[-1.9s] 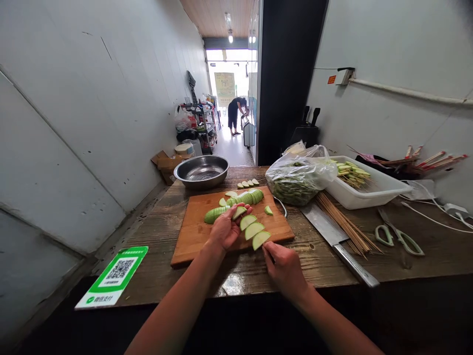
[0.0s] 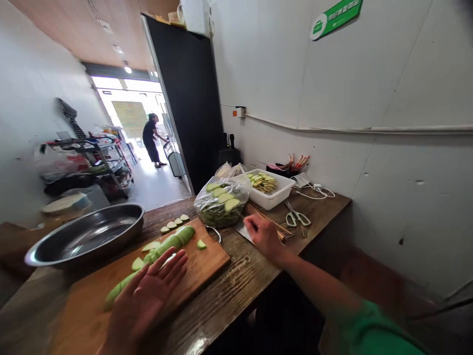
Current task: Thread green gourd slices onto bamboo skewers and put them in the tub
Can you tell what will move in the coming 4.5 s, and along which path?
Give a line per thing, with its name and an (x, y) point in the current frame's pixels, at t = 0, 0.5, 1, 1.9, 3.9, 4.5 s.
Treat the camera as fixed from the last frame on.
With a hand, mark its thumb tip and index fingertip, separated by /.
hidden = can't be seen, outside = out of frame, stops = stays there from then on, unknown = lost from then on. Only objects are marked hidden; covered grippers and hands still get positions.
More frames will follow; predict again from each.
bamboo skewer loaded with gourd slices: (226, 198) (248, 188) (262, 182) (262, 182) (262, 182) hidden
half-moon green gourd slice: hidden hidden hidden hidden (186, 238) (121, 261)
left hand: (152, 263)/(173, 247) (162, 268)/(172, 254) (154, 272)/(173, 259) (174, 286)/(173, 258) (190, 244)/(192, 239) (118, 262)/(124, 256)

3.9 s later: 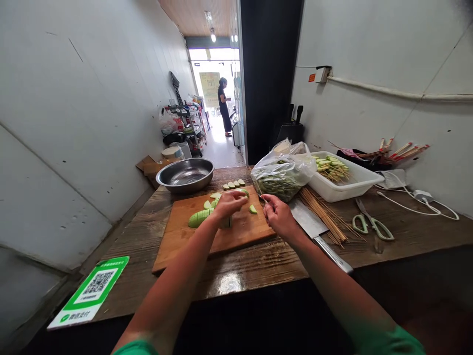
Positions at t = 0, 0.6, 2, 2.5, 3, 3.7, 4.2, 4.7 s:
half-moon green gourd slice: (242, 194) (199, 194) (203, 198) (206, 200) (210, 198) (211, 201) (212, 201) (217, 201)
left hand: (245, 201)/(247, 197) (197, 194)/(201, 191) (200, 198)/(200, 196) (204, 199)/(205, 196) (204, 195)/(207, 195) (208, 199)/(209, 198) (210, 199)/(210, 198) (210, 196)/(216, 197)

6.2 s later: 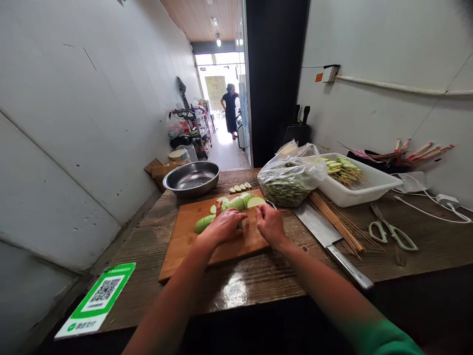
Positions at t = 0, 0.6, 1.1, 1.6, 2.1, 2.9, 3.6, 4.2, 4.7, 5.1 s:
thin bamboo skewer: (259, 209) (262, 206) (264, 206) (263, 205) (237, 226) stops
half-moon green gourd slice: (256, 202) (259, 198) (261, 198) (260, 197) (236, 226) stops
half-moon green gourd slice: hidden hidden hidden hidden (208, 199) (210, 201) (212, 202) (218, 205) (218, 202) (215, 202)
left hand: (242, 230)/(248, 221) (248, 220)/(249, 219) (257, 220)/(257, 219) (248, 216)/(249, 217) (205, 198)/(208, 195) (206, 200)/(208, 197) (209, 200)/(210, 198) (215, 202)/(216, 200) (215, 203)/(218, 195) (211, 202)/(212, 197)
right hand: (258, 209)/(256, 213) (260, 207)/(257, 211) (262, 204)/(259, 208) (262, 204)/(259, 208) (241, 234)/(240, 240) (240, 237)/(240, 243) stops

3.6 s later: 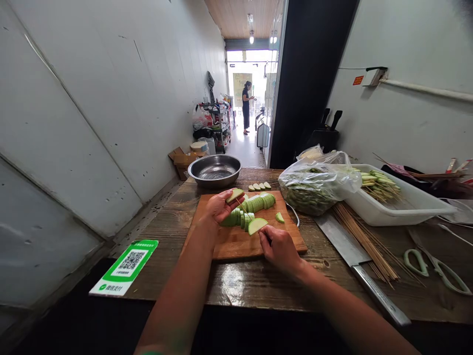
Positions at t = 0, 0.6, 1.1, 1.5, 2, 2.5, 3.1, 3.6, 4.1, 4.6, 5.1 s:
thin bamboo skewer: (257, 226) (258, 226) (259, 224) (259, 226) (260, 226) (260, 226) (259, 224) (255, 227) (255, 228) (259, 221) (260, 206)
half-moon green gourd slice: (236, 194) (241, 198) (242, 195) (238, 195) (239, 195) (244, 197) (244, 194) (236, 197) (238, 199) (246, 189) (256, 192)
left hand: (232, 192)/(234, 190) (239, 195)/(240, 193) (239, 196)/(242, 189) (234, 194)/(236, 190) (236, 194)/(239, 188) (242, 197)/(245, 189) (239, 190)/(244, 190) (228, 188)/(240, 185) (229, 189)/(243, 189) (242, 186)/(245, 185) (250, 188)/(258, 183)
right hand: (262, 234)/(262, 242) (262, 233)/(262, 242) (264, 232)/(263, 239) (264, 234)/(263, 242) (264, 234)/(263, 241) (266, 233)/(265, 242) (264, 231)/(262, 239) (259, 235)/(257, 242) (259, 235)/(256, 242) (263, 229)/(260, 233) (262, 212)/(255, 207)

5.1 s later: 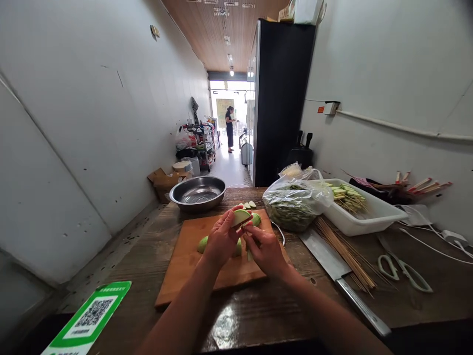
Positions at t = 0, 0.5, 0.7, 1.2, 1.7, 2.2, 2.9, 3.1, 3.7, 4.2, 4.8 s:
half-moon green gourd slice: (241, 217) (236, 217) (236, 218) (239, 221) (239, 221) (246, 226) stops
left hand: (235, 214)/(242, 207) (230, 215)/(235, 207) (230, 215)/(237, 210) (235, 215)/(239, 213) (236, 216)/(239, 215) (244, 221)/(248, 220) (244, 222)/(245, 219) (244, 222)/(243, 219) (246, 223)/(248, 222) (245, 223)/(247, 221) (243, 222)/(244, 222)
right hand: (247, 236)/(240, 232) (244, 233)/(238, 231) (246, 234)/(238, 229) (247, 239)/(238, 231) (248, 237)/(240, 229) (250, 235)/(250, 244) (252, 232)/(248, 237) (251, 233)/(246, 236) (251, 232)/(248, 239) (251, 235)/(246, 239) (250, 239)/(244, 239)

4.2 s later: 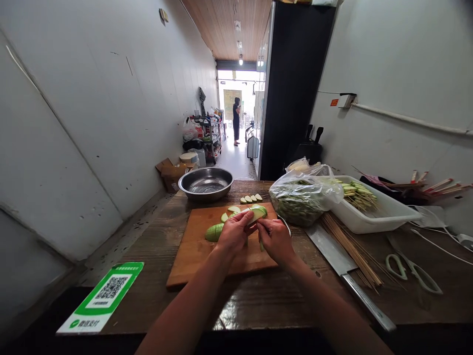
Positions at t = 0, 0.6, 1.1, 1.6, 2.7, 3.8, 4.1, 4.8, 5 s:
thin bamboo skewer: (257, 224) (255, 224) (252, 225) (253, 225) (255, 225) (255, 229) (256, 233) (265, 221) (278, 214)
half-moon green gourd slice: (262, 246) (262, 250) (264, 256) (264, 256) (265, 255) (256, 236) (253, 232) (263, 216) (277, 210)
half-moon green gourd slice: (255, 214) (253, 214) (240, 209) (241, 210) (249, 215) (252, 221) (236, 214) (257, 206) (272, 199)
left hand: (254, 213)/(255, 212) (252, 212)/(252, 212) (238, 207)/(238, 207) (238, 208)/(238, 209) (247, 213)/(247, 212) (248, 206)/(256, 210) (232, 204)/(238, 205) (241, 200)/(248, 201) (255, 229)/(255, 219)
right hand: (259, 225)/(254, 229) (258, 229)/(252, 229) (256, 233)/(249, 225) (255, 233)/(248, 226) (257, 232)/(251, 225) (253, 230)/(253, 236) (259, 234)/(261, 232) (269, 230)/(262, 235) (279, 221)/(273, 225)

